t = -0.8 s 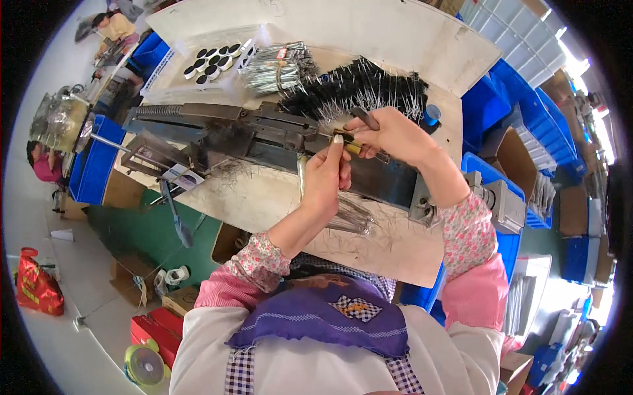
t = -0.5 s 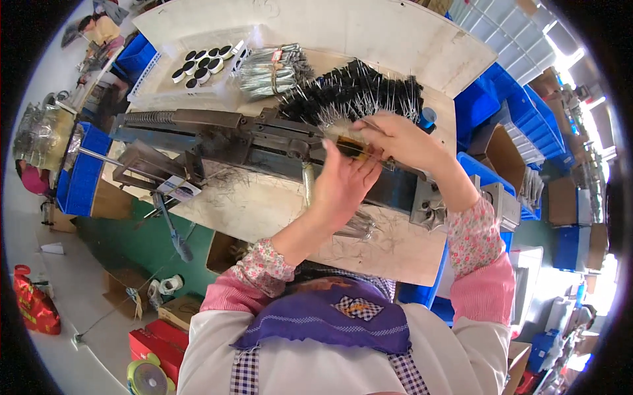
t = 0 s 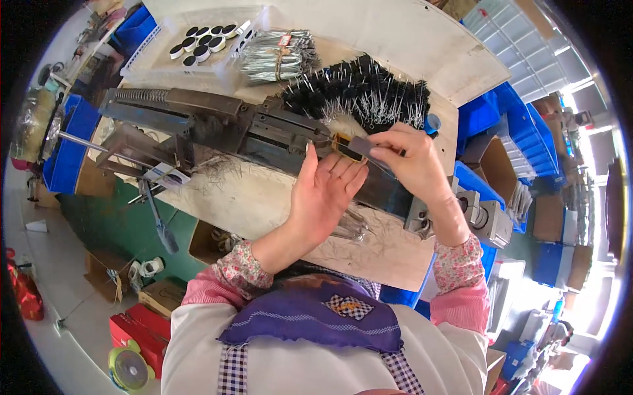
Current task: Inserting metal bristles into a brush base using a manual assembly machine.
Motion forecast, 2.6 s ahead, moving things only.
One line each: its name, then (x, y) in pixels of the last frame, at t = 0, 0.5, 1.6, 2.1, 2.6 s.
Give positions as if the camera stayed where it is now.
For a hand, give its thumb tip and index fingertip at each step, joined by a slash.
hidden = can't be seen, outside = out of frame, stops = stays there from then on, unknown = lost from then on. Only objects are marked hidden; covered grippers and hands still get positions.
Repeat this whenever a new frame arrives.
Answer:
left hand: (307, 142)/(353, 147) (306, 136)/(354, 142) (299, 131)/(347, 147) (354, 178)/(359, 171) (159, 222)/(130, 204)
right hand: (378, 149)/(374, 139) (375, 151)/(368, 145) (367, 153)/(369, 143) (372, 232)/(372, 221) (368, 232)/(368, 223)

